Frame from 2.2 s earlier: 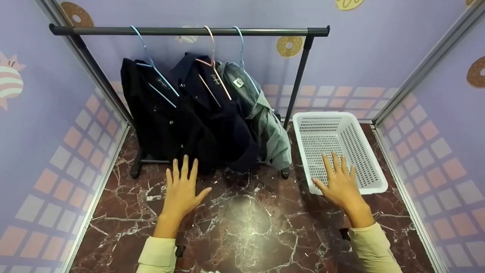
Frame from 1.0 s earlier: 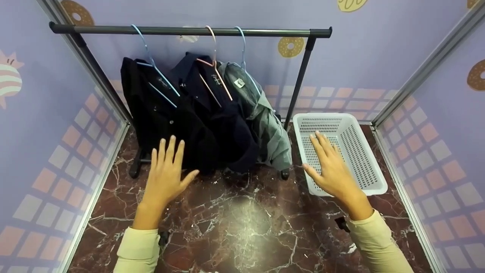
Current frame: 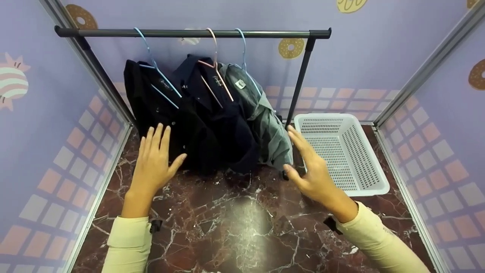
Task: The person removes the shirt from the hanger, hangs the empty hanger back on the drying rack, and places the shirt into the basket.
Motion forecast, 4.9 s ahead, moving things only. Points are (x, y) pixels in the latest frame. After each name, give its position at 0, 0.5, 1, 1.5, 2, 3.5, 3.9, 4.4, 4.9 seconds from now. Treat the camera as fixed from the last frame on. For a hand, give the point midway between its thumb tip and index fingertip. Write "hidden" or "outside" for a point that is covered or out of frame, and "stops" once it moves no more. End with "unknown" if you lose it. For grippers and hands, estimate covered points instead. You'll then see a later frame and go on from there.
black button-up shirt: (170, 124) (170, 124) (170, 124) (170, 124) (170, 124) (171, 128) (172, 124) (177, 124) (181, 132)
light blue hanger: (159, 75) (159, 75) (159, 75) (159, 75) (159, 75) (158, 76) (166, 72) (174, 75) (181, 90)
right hand: (284, 146) (250, 141) (224, 122) (202, 106) (190, 100) (190, 100) (198, 100) (209, 104) (221, 116)

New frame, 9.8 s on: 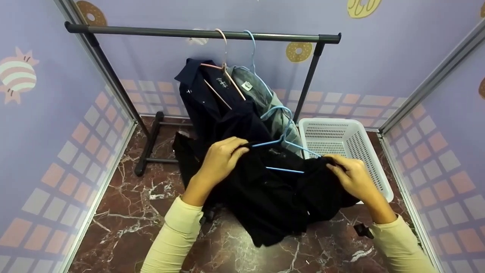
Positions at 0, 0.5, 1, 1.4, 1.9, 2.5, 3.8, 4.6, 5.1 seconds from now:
black button-up shirt: (268, 193) (268, 193) (265, 191) (265, 192) (262, 192) (259, 192) (257, 195) stops
light blue hanger: (281, 147) (279, 147) (271, 150) (269, 149) (269, 150) (258, 145) (258, 146) (268, 153) (271, 151)
left hand: (246, 143) (255, 141) (264, 139) (261, 139) (260, 139) (251, 135) (250, 137) (259, 143) (263, 141)
right hand: (322, 158) (320, 159) (311, 160) (310, 158) (305, 159) (312, 160) (302, 174) (305, 169) (301, 170)

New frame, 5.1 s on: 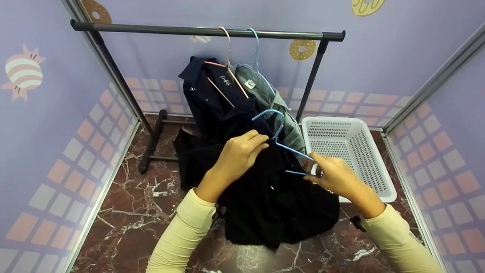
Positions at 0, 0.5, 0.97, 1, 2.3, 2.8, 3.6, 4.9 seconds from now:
light blue hanger: (274, 149) (282, 145) (300, 141) (301, 141) (333, 141) (321, 141) (309, 141) (308, 138)
left hand: (266, 138) (263, 138) (254, 134) (254, 134) (242, 154) (251, 170) (256, 180) (157, 57)
right hand: (304, 168) (313, 162) (328, 159) (329, 160) (357, 167) (343, 167) (333, 167) (331, 165)

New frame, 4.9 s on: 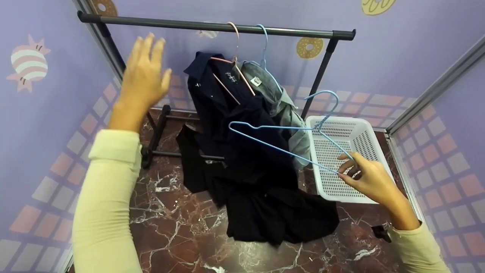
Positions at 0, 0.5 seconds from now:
left hand: (164, 52) (144, 21)

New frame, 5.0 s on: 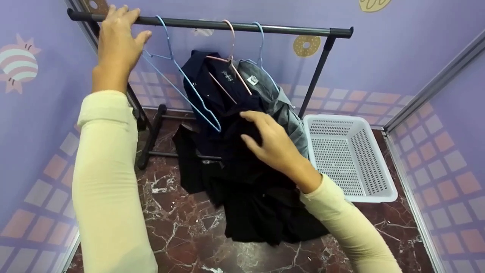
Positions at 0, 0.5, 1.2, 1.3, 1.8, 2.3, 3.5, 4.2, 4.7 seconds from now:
left hand: (142, 16) (148, 22) (157, 86) (160, 96) (174, 121) (188, 136) (220, 160) (242, 169) (245, 168)
right hand: (241, 121) (276, 142) (306, 164) (309, 168) (312, 181) (303, 193) (285, 210) (267, 192) (276, 182)

